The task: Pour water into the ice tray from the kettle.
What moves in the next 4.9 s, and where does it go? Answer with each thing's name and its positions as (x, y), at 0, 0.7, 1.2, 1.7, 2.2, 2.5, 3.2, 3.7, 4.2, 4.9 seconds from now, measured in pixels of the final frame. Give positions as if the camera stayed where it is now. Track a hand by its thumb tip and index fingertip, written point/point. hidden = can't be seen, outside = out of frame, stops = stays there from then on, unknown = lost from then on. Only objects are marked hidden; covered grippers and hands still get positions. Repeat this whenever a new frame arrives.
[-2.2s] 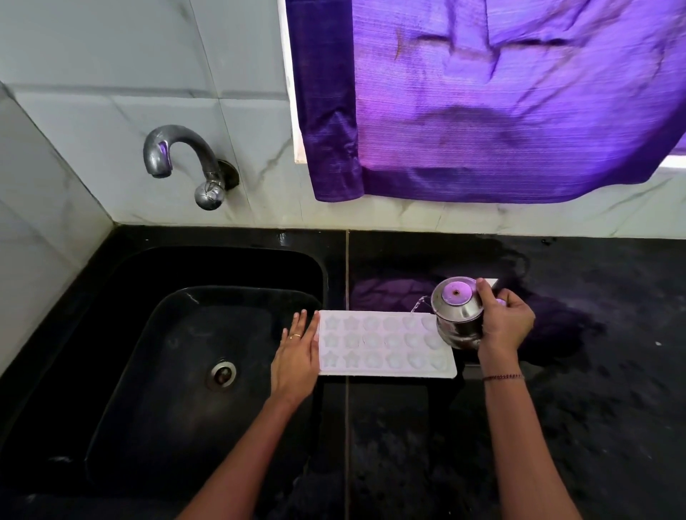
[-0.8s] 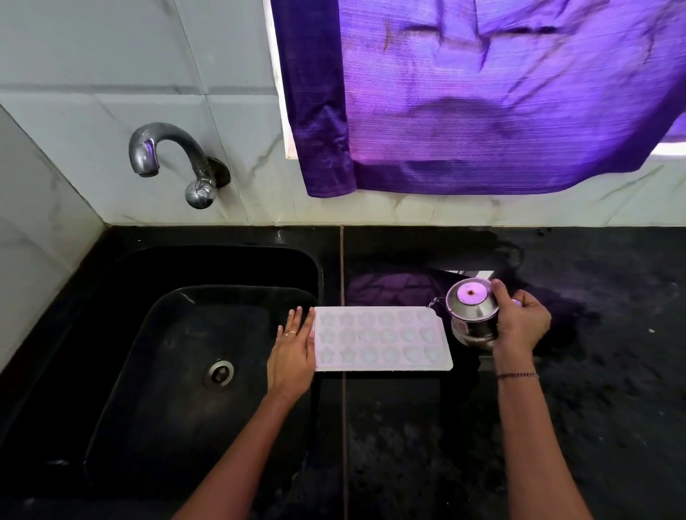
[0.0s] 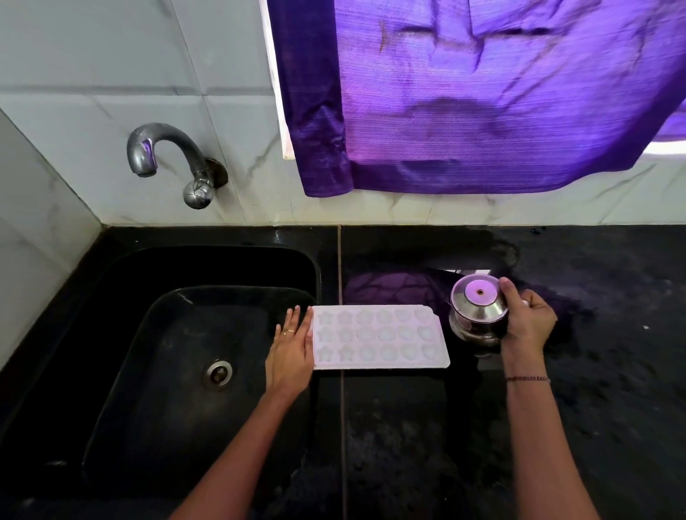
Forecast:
small steel kettle with lid: (478, 308) (476, 315) (471, 313) (456, 310) (461, 309) (454, 307) (441, 305) (440, 307) (429, 302) (418, 303)
right hand: (500, 279)/(520, 307) (493, 284)/(514, 313) (490, 284)/(515, 313) (470, 279)/(489, 307) (478, 278)/(500, 309) (472, 275)/(495, 303) (453, 274)/(463, 298) (453, 275)/(464, 301) (446, 269)/(467, 296) (430, 270)/(458, 298)

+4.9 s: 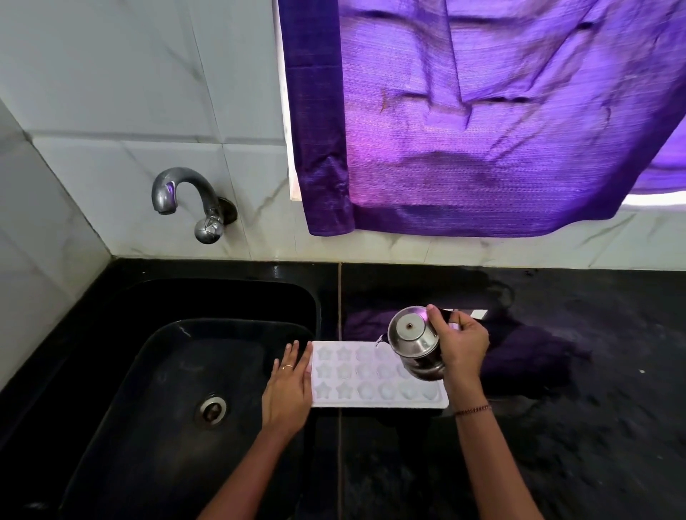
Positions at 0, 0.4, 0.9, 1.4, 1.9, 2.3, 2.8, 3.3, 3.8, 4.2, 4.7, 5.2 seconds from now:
small steel kettle with lid: (416, 340) (417, 339) (406, 342) (396, 342) (398, 338) (391, 336) (371, 335) (374, 334) (369, 357) (367, 359) (376, 360) (384, 369)
right hand: (427, 308)/(455, 336) (431, 307)/(455, 333) (418, 309)/(441, 334) (407, 307)/(429, 334) (411, 303)/(432, 329) (405, 302)/(427, 328) (382, 298)/(402, 327) (387, 300)/(409, 327) (378, 321)/(401, 349) (374, 323)/(397, 351) (387, 325)/(410, 352) (393, 335)/(417, 364)

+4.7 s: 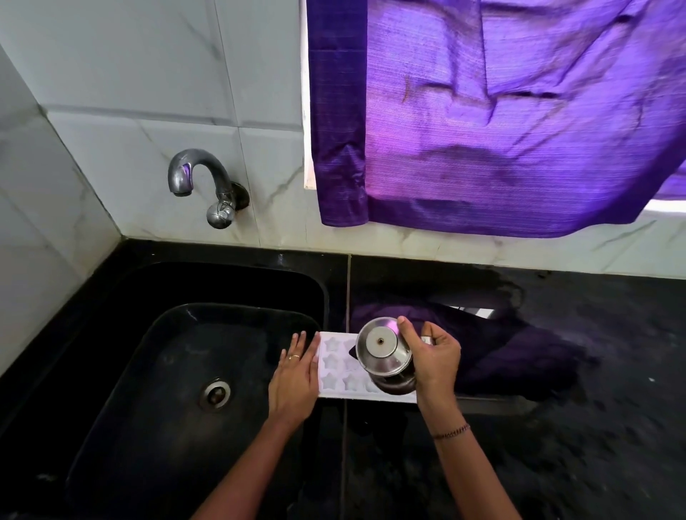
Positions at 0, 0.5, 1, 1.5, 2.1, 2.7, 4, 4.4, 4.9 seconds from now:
small steel kettle with lid: (386, 354) (393, 364) (396, 363) (408, 364) (417, 366) (422, 364) (443, 368) (461, 368) (471, 372)
right hand: (399, 319)/(421, 348) (404, 330)/(428, 361) (407, 333)/(430, 363) (420, 331)/(445, 360) (429, 331)/(454, 363) (435, 331)/(460, 361) (456, 336)/(473, 369) (480, 336)/(506, 370) (486, 342)/(508, 376)

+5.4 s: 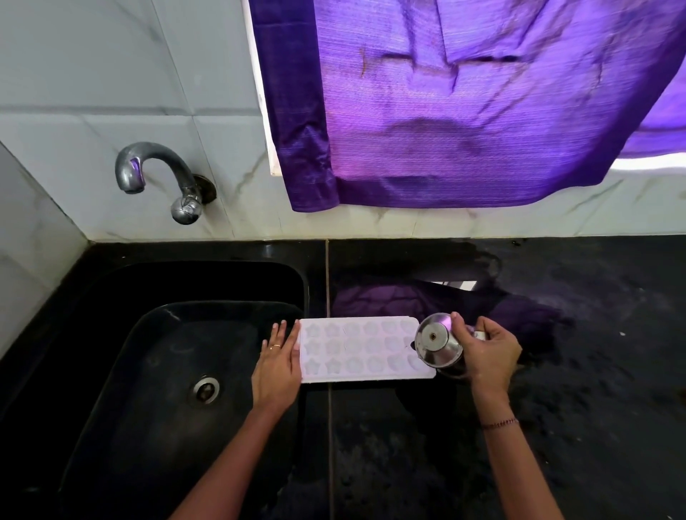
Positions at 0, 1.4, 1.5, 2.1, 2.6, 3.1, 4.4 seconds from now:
small steel kettle with lid: (442, 344) (465, 350) (468, 349) (386, 321) (352, 280) (355, 280) (356, 283)
left hand: (294, 346)/(292, 321) (295, 345)/(293, 319) (294, 344)/(293, 319) (365, 305)/(361, 295) (335, 264)/(343, 262) (338, 268)/(345, 267) (295, 353)/(280, 340)
right hand: (453, 314)/(474, 345) (481, 321)/(497, 352) (486, 320)/(506, 353) (406, 294)/(422, 317) (365, 256)/(363, 250) (369, 260)/(366, 256) (425, 329)/(434, 328)

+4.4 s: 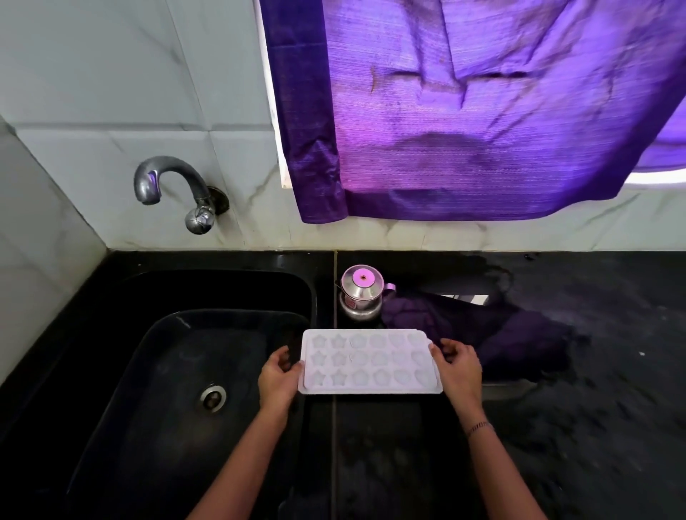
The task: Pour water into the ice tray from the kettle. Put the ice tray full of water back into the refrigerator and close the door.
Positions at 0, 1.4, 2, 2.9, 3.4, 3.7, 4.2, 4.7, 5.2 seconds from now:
white plastic ice tray: (370, 361) (292, 416) outside outside outside hidden hidden hidden hidden
left hand: (300, 364)/(286, 349) (206, 457)/(202, 454) outside outside unknown
right hand: (433, 343)/(442, 342) (365, 392)/(365, 388) (246, 487)/(246, 475) outside outside unknown

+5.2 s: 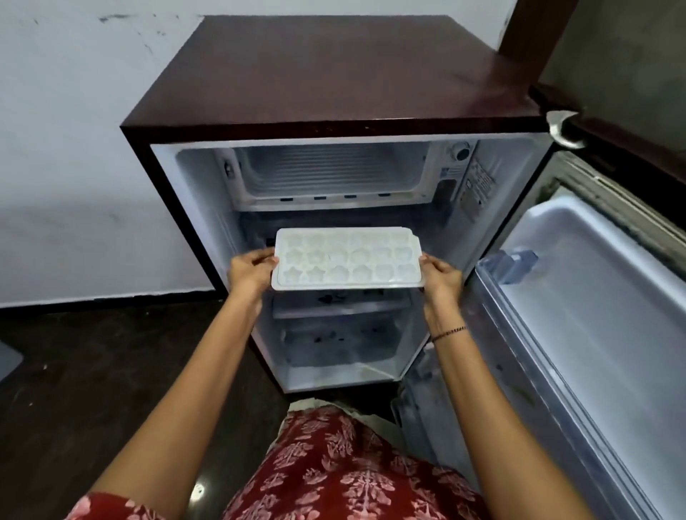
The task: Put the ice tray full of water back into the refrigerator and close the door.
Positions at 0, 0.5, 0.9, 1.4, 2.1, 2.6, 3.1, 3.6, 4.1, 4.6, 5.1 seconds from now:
white plastic ice tray: (347, 258) (334, 182) (332, 172) (332, 159) stops
maroon refrigerator door: (573, 370) (573, 370) (573, 370) (573, 370) (573, 370) (573, 370) (573, 370) (573, 370) outside outside outside
left hand: (275, 260)/(274, 253) (267, 186)/(269, 176) (267, 173)/(271, 174) (287, 151)/(281, 160) (299, 200)/(281, 185) (300, 302)/(282, 269) outside/(369, 440) outside unknown
right hand: (419, 259)/(419, 258) (397, 181)/(397, 182) (399, 164)/(397, 173) (393, 154)/(391, 155) (337, 195)/(341, 180) (350, 302)/(350, 279) outside/(469, 472) outside unknown

